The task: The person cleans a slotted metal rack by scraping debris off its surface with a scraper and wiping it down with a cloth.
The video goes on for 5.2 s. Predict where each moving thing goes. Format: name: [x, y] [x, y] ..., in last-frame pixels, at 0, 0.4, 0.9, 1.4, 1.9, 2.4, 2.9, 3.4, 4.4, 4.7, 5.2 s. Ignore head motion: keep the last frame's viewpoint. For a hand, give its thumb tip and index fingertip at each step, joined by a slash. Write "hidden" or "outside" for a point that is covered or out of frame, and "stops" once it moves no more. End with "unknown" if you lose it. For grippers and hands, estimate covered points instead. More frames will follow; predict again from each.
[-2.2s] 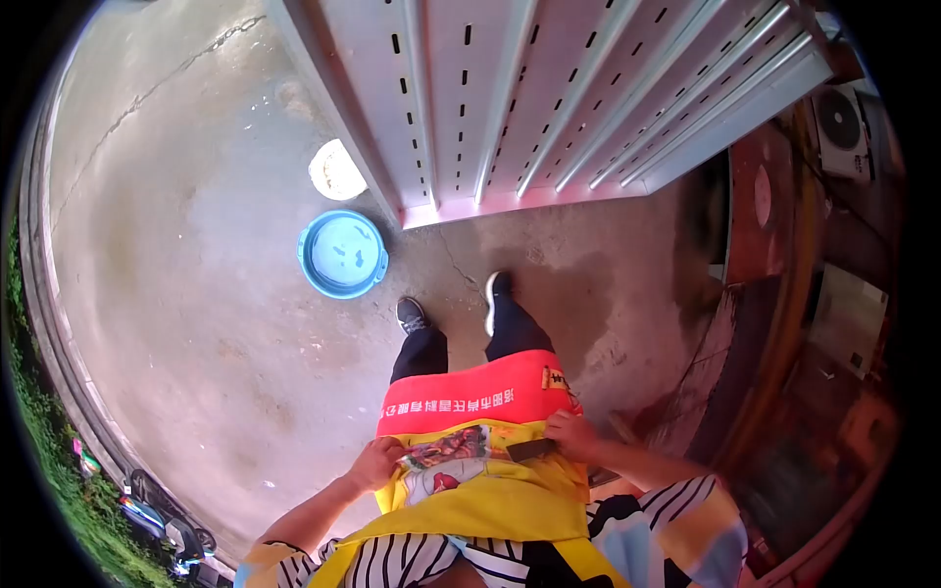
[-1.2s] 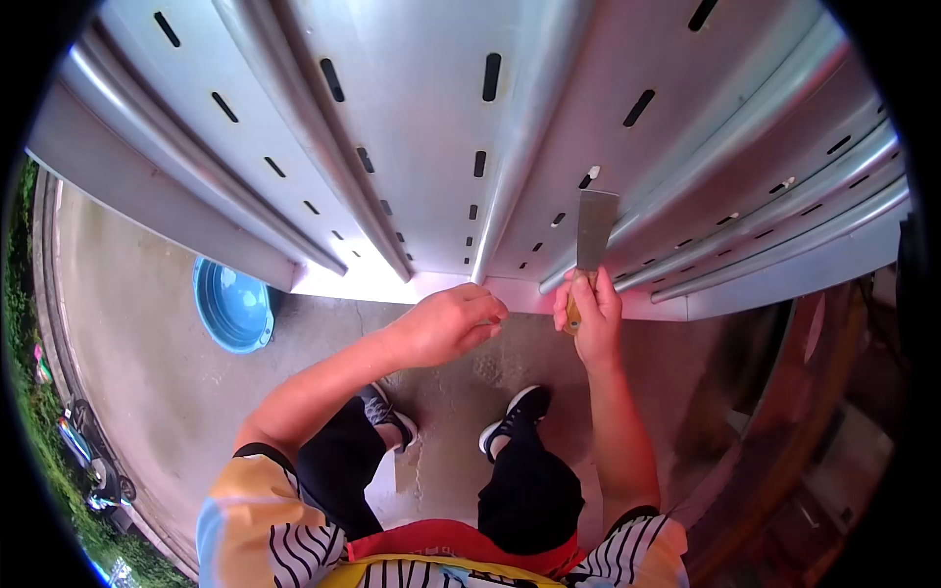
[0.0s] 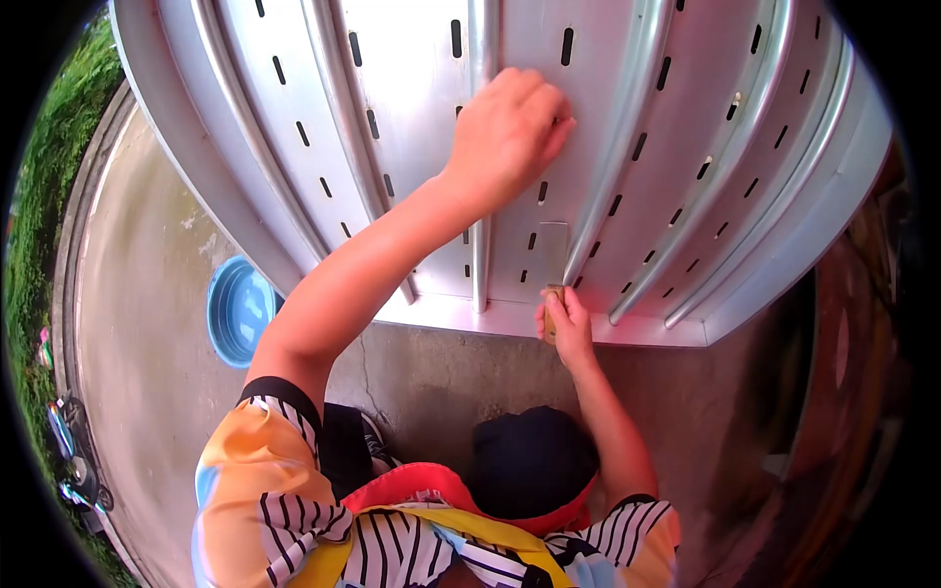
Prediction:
metal scraper with wooden handle: [553, 276] [551, 256] [565, 252] [573, 236] [570, 240] [560, 243] [568, 246] [597, 149] hidden hidden hidden
left hand: [554, 121]/[546, 117] [506, 197]/[512, 178] [496, 208]/[497, 203] [482, 195]/[484, 191] [479, 184]/[475, 176] [466, 191]/[464, 181] [493, 198]/[492, 189] [493, 186]/[492, 178] [497, 186]/[495, 179] [496, 183]/[496, 176] [493, 194]/[493, 187]
right hand: [549, 294]/[542, 293] [547, 277]/[538, 277] [574, 282]/[588, 275] [578, 265]/[597, 259] [565, 267]/[578, 280] [557, 275]/[573, 276] [562, 277]/[582, 275] [606, 168]/[589, 165] unknown

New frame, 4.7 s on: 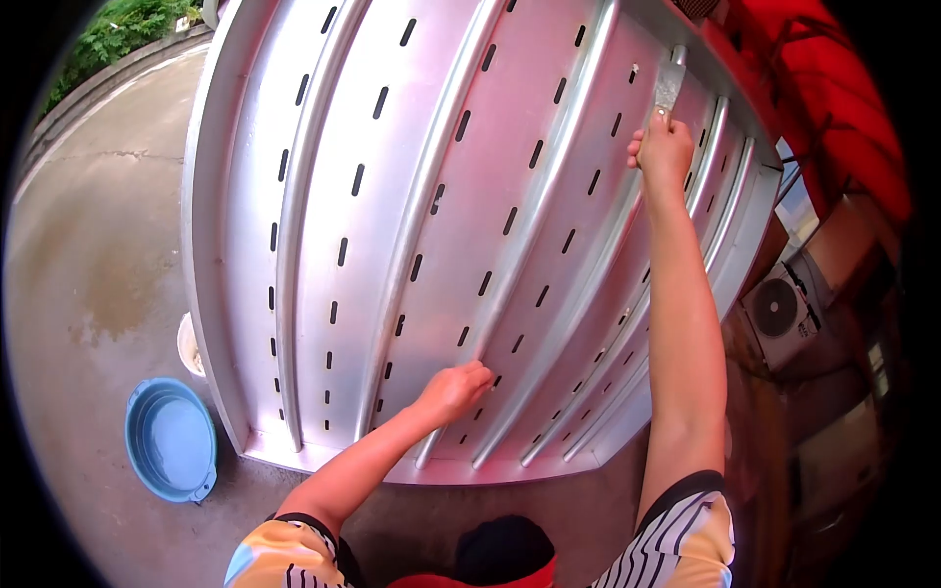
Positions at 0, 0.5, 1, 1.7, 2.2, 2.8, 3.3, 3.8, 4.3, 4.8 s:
metal scraper with wooden handle: [665, 103] [648, 116] [631, 130] [670, 98] [654, 104] [670, 94] [375, 196] [570, 436] [534, 429] [536, 459]
left hand: [485, 383]/[487, 379] [483, 390]/[485, 386] [481, 390]/[484, 385] [480, 390]/[483, 385] [479, 392]/[482, 386] [480, 391]/[482, 386] [477, 394]/[482, 385] [487, 402]/[495, 394] [485, 401]/[490, 390] [502, 423]/[506, 417]
right hand: [647, 110]/[638, 122] [656, 120]/[640, 121] [638, 128]/[619, 133] [652, 113]/[650, 125] [645, 118]/[650, 130] [661, 109]/[653, 122] [378, 199]/[369, 220] [575, 442]/[561, 448] [529, 450]/[529, 443] [543, 464]/[532, 468]

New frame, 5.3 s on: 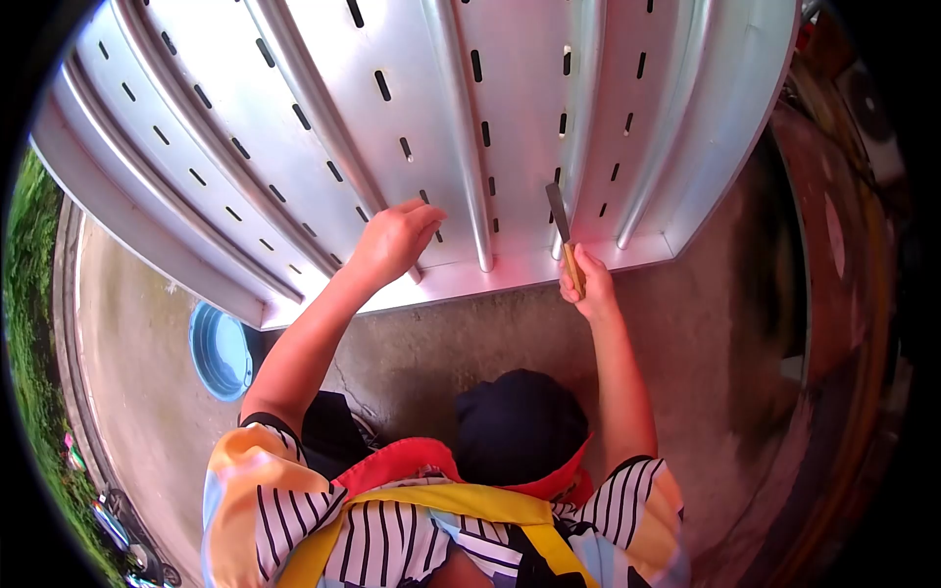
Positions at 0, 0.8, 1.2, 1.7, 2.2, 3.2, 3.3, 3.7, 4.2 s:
metal scraper with wooden handle: [566, 240] [568, 209] [571, 182] [577, 123] [574, 120] [584, 43] [592, 55] [583, 77] outside
right hand: [579, 246]/[563, 265] [580, 215]/[565, 233] [584, 199]/[569, 214] [598, 135]/[578, 159] [592, 124]/[576, 144] [605, 49]/[591, 77] [606, 67]/[591, 94] [602, 81]/[587, 107] outside

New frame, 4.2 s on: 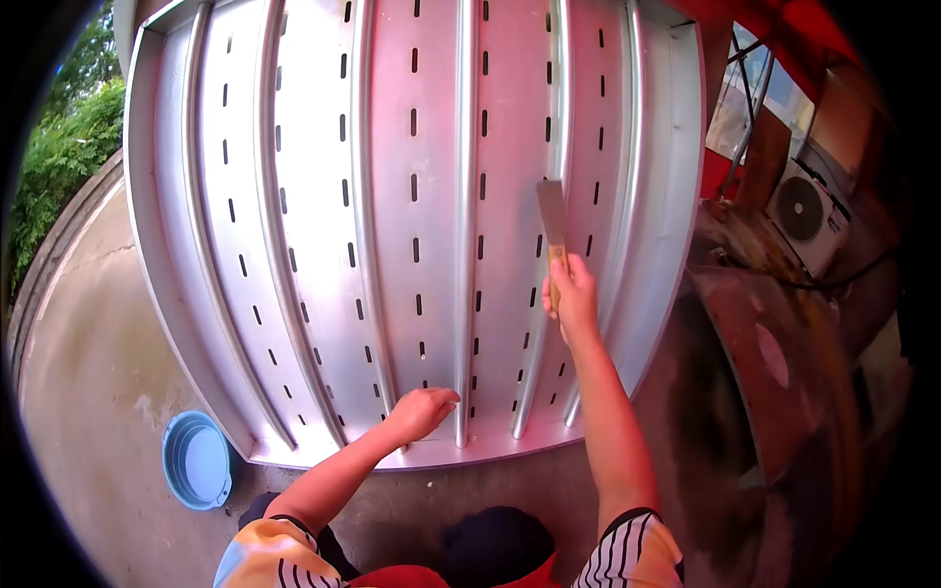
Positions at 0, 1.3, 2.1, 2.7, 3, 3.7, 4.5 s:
metal scraper with wooden handle: [556, 243] [582, 371] [578, 384] [580, 370] [596, 368] [598, 362] [523, 412]
left hand: [451, 404]/[455, 396] [481, 432]/[481, 429] [474, 444]/[475, 440] [473, 441]/[473, 438] stops
right hand: [555, 256]/[549, 265] [584, 386]/[575, 398] [577, 396]/[571, 405] [579, 385]/[583, 390] [587, 379]/[596, 383] [591, 379]/[598, 385] [531, 421]/[519, 431]

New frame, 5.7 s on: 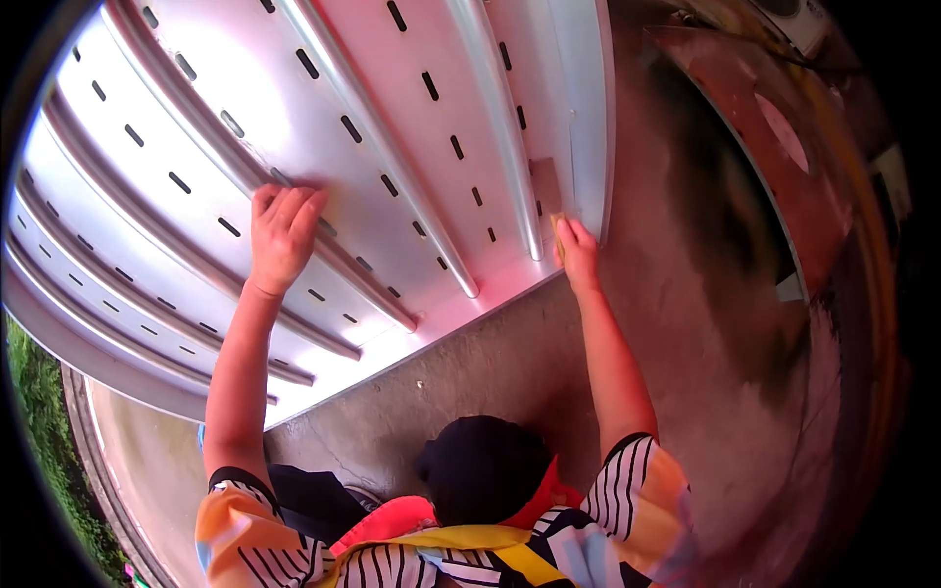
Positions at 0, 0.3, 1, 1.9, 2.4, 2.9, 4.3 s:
metal scraper with wooden handle: [554, 210] [566, 223] outside outside hidden hidden outside
left hand: [314, 209]/[322, 196] [321, 192]/[328, 176] [315, 196]/[319, 180] stops
right hand: [562, 231]/[555, 241] [575, 239]/[568, 250] [543, 2]/[530, 29] outside unknown

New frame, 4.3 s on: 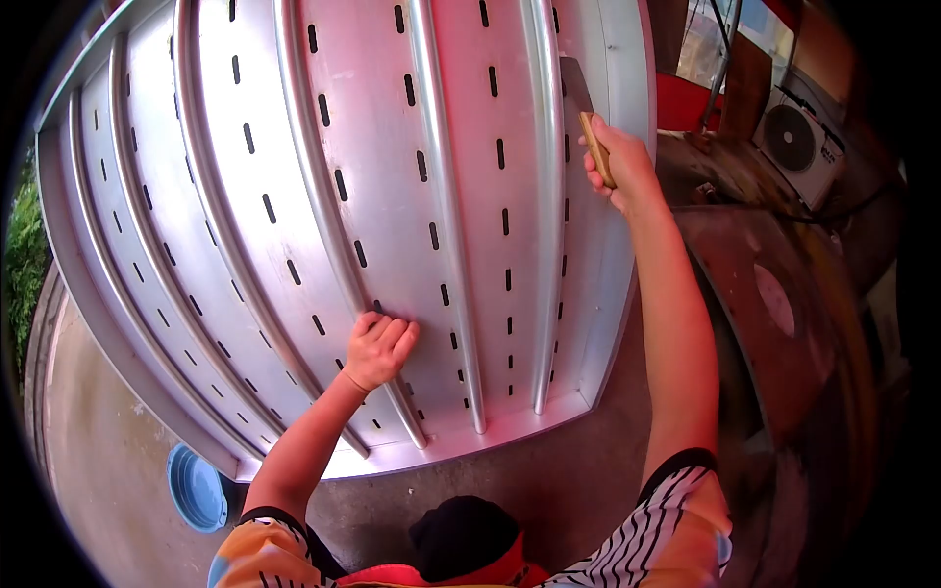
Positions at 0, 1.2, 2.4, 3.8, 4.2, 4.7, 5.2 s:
metal scraper with wooden handle: [588, 121] [580, 373] [587, 408] [584, 356] [585, 337] [579, 341] [568, 375]
left hand: [405, 335]/[412, 325] [436, 394]/[447, 382] [488, 451]/[497, 448] [486, 463]/[495, 467] [478, 465]/[487, 470] [473, 466]/[481, 470] [471, 466]/[476, 473]
right hand: [596, 116]/[583, 139] [589, 385]/[581, 390] [586, 412]/[589, 400] [586, 348]/[588, 347] [580, 336]/[586, 339] [577, 332]/[580, 336] [570, 368]/[573, 366]

